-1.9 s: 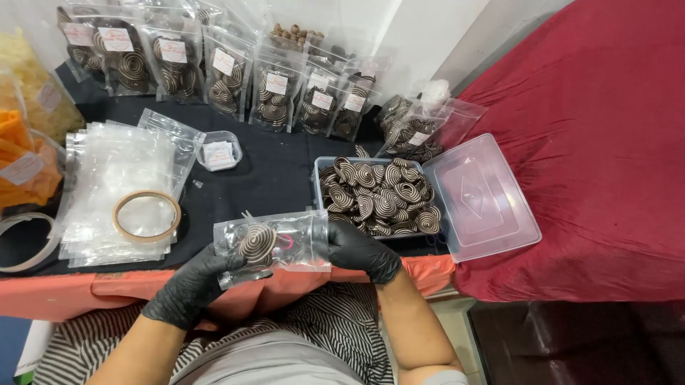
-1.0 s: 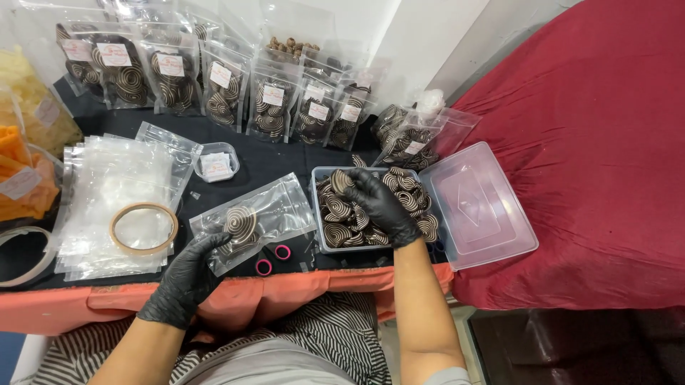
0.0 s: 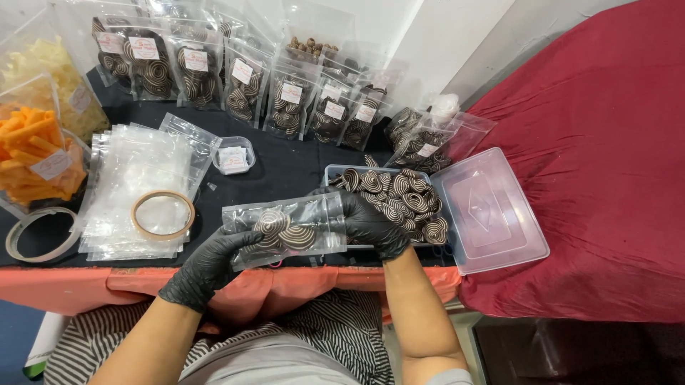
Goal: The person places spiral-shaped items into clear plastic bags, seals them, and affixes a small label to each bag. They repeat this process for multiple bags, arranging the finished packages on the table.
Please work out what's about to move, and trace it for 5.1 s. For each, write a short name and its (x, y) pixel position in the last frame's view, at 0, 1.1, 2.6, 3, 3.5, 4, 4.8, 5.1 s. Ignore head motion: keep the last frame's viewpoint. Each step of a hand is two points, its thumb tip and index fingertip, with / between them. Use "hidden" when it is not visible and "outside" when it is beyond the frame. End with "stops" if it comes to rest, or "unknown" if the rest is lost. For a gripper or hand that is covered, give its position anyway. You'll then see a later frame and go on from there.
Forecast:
clear plastic zip bag: (285, 229) (300, 246) (276, 258) (284, 247) (278, 209) (279, 200) stops
striped spiral cookie: (271, 228) (279, 254) (255, 261) (255, 252) (251, 217) (261, 214) (263, 214) (266, 216)
striped spiral cookie: (299, 236) (306, 253) (275, 266) (286, 252) (282, 212) (281, 200) (283, 200) (286, 204)
left hand: (272, 234)/(278, 218) (281, 226)/(292, 226) (248, 288)/(276, 224) (250, 273)/(269, 234) (257, 240)/(260, 195) (273, 227)/(264, 202) stops
right hand: (309, 230)/(305, 219) (313, 246)/(305, 226) (280, 261)/(272, 250) (294, 253)/(288, 240) (335, 186)/(331, 175) (366, 191)/(369, 168) (364, 194)/(366, 187) (358, 200)/(359, 185)

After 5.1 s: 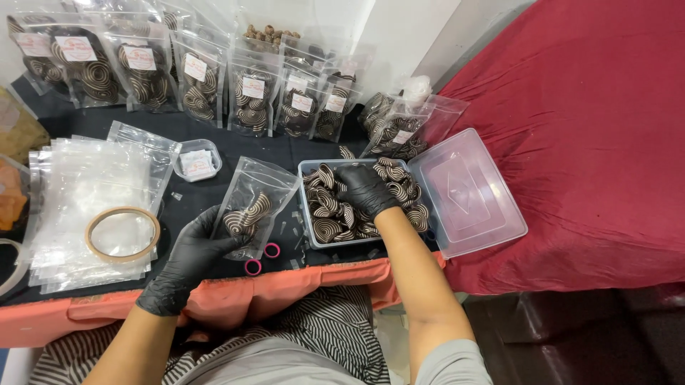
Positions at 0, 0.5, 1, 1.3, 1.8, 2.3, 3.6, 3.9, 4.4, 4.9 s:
clear plastic zip bag: (254, 207) (263, 210) (260, 221) (255, 218) (252, 226) (251, 229) (257, 210) (254, 197) (249, 197) (247, 210)
striped spiral cookie: (237, 224) (245, 225) (249, 233) (244, 230) (237, 238) (235, 244) hidden hidden hidden hidden
striped spiral cookie: (257, 209) (266, 212) (269, 221) (265, 218) (262, 227) hidden hidden hidden hidden hidden
striped spiral cookie: hidden (316, 165) (268, 188) (257, 200) (251, 220) (251, 226) (256, 205) (259, 187) (257, 184) (248, 202)
left hand: (249, 235)/(236, 207) (258, 235)/(246, 210) (262, 250)/(257, 222) (261, 248)/(254, 218) (257, 251)/(251, 230) (261, 260)/(252, 231) (255, 221)/(248, 206) (232, 219)/(225, 214) (231, 217)/(224, 203) (236, 224)/(225, 213)
right hand: (335, 195)/(334, 179) (326, 156)/(334, 134) (276, 173)/(283, 163) (281, 179)/(277, 173) (267, 210)/(268, 201) (267, 231)/(265, 214) (255, 194)/(263, 185) (263, 181)/(271, 176) (252, 180)/(263, 178) (270, 231)/(270, 206)

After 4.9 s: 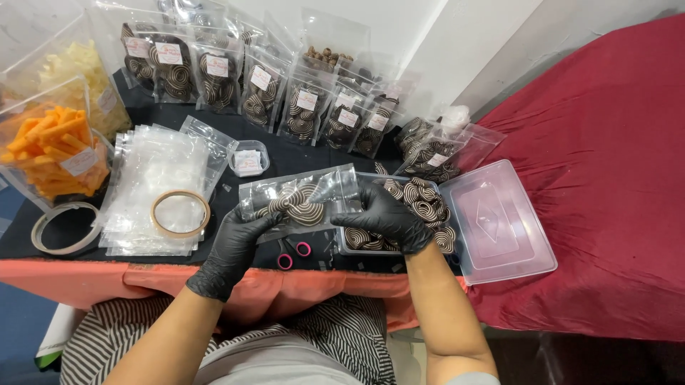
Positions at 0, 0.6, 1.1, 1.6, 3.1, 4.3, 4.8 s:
clear plastic zip bag: (300, 201) (290, 198) (291, 208) (291, 220) (306, 241) (304, 245) (297, 224)
striped spiral cookie: (302, 194) (299, 189) (278, 204) (273, 211) hidden (292, 232) (290, 215)
left hand: (287, 212)/(278, 202) (274, 209)/(270, 200) (277, 216)/(275, 201) (280, 223)/(280, 208) (284, 255)/(280, 255) (289, 251)/(282, 260) (294, 238)/(292, 228)
right hand: (319, 221)/(320, 199) (333, 200)/(323, 189) (314, 215)/(305, 209) (311, 234)/(302, 229) (319, 247)/(318, 235) (315, 248)/(316, 232) (357, 199)/(345, 203)

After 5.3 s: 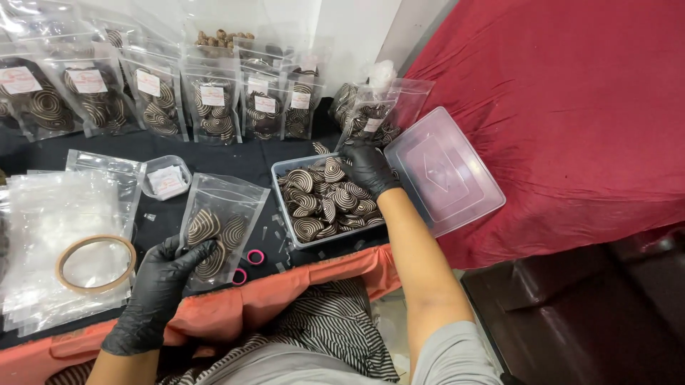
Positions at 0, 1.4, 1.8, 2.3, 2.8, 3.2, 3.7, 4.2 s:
clear plastic zip bag: (219, 230) (234, 239) (234, 247) (240, 244) (213, 246) (204, 245) (214, 249) (212, 227)
striped spiral cookie: (202, 227) (220, 237) (222, 242) (230, 242) (196, 248) (188, 247) (199, 248) (197, 227)
striped spiral cookie: hidden (247, 214) (246, 220) (246, 214) (215, 220) (206, 221) (218, 219) (215, 195)
left hand: (213, 247)/(214, 230) (233, 261)/(235, 252) (232, 261)/(235, 249) (214, 260)/(226, 236) (193, 204)/(211, 205) (187, 206)/(205, 205) (233, 267)/(226, 226) (224, 268)/(216, 237)
right hand: (339, 163)/(339, 153) (256, 203)/(251, 188) (257, 217)/(245, 207) (260, 198)/(241, 196) (229, 207)/(211, 207) (225, 201)/(217, 199) (220, 213)/(218, 201) (219, 197)/(215, 180)

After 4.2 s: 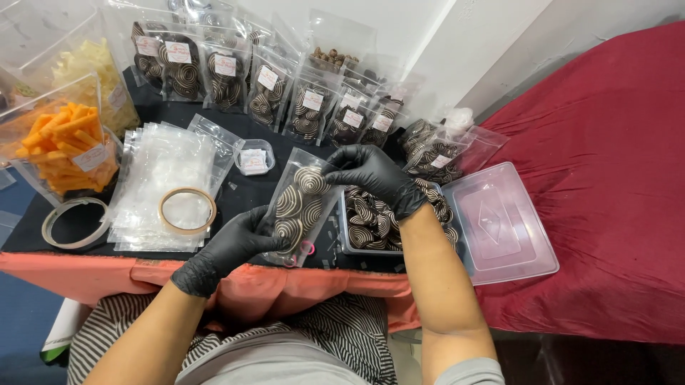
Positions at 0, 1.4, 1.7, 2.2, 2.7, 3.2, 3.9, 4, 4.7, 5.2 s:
clear plastic zip bag: (300, 205) (268, 187) (264, 186) (269, 188) (284, 220) (279, 236) (270, 236) (276, 238) (279, 233) (280, 230)
striped spiral cookie: (310, 180) (298, 172) (297, 173) (301, 175) (298, 199) (293, 215) (284, 216) (288, 219) (288, 217) (291, 214)
left hand: (295, 245)/(293, 216) (251, 192)/(244, 187) (242, 201)/(235, 195) (252, 208)/(243, 196) (272, 205)/(276, 183) (278, 185)/(290, 192) (278, 195)/(277, 193) (294, 204)/(294, 197) (295, 203)/(292, 192) (292, 200)/(285, 192)
right hand: (319, 182)/(319, 167) (308, 178)/(312, 167) (309, 180)/(312, 168) (305, 185)/(309, 159) (304, 205)/(299, 183) (294, 215)/(292, 202) (293, 207)/(292, 192) (295, 205)/(295, 194) (292, 206)/(295, 195) (288, 203)/(292, 194)

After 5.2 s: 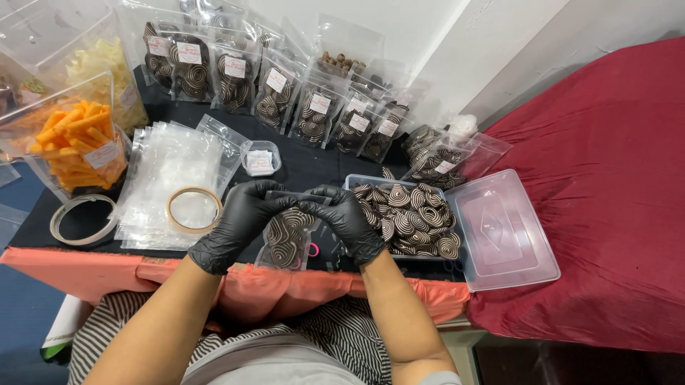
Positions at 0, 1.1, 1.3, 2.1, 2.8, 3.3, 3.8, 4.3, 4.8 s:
clear plastic zip bag: (287, 232) (285, 215) (284, 215) (303, 183) (317, 178) stops
striped spiral cookie: (299, 216) (305, 204) (303, 206) (310, 166) (314, 168) stops
small white paper label: hidden hidden hidden hidden hidden hidden (264, 211) (259, 211) (251, 217)
left hand: (300, 202)/(293, 195) (286, 182)/(282, 174) (289, 181)/(284, 174) (280, 198)/(277, 190) (300, 235)/(301, 204) (306, 226)/(301, 196) (250, 221)/(252, 203) (251, 230)/(256, 214) (207, 245)/(204, 232)
right hand: (296, 205)/(300, 197) (306, 186)/(310, 182) (314, 193)/(323, 193) (329, 147)/(327, 150) (266, 160)/(263, 152) (256, 170)/(262, 162) (262, 204)/(257, 200) (283, 239)/(281, 230) (239, 196)/(235, 192)

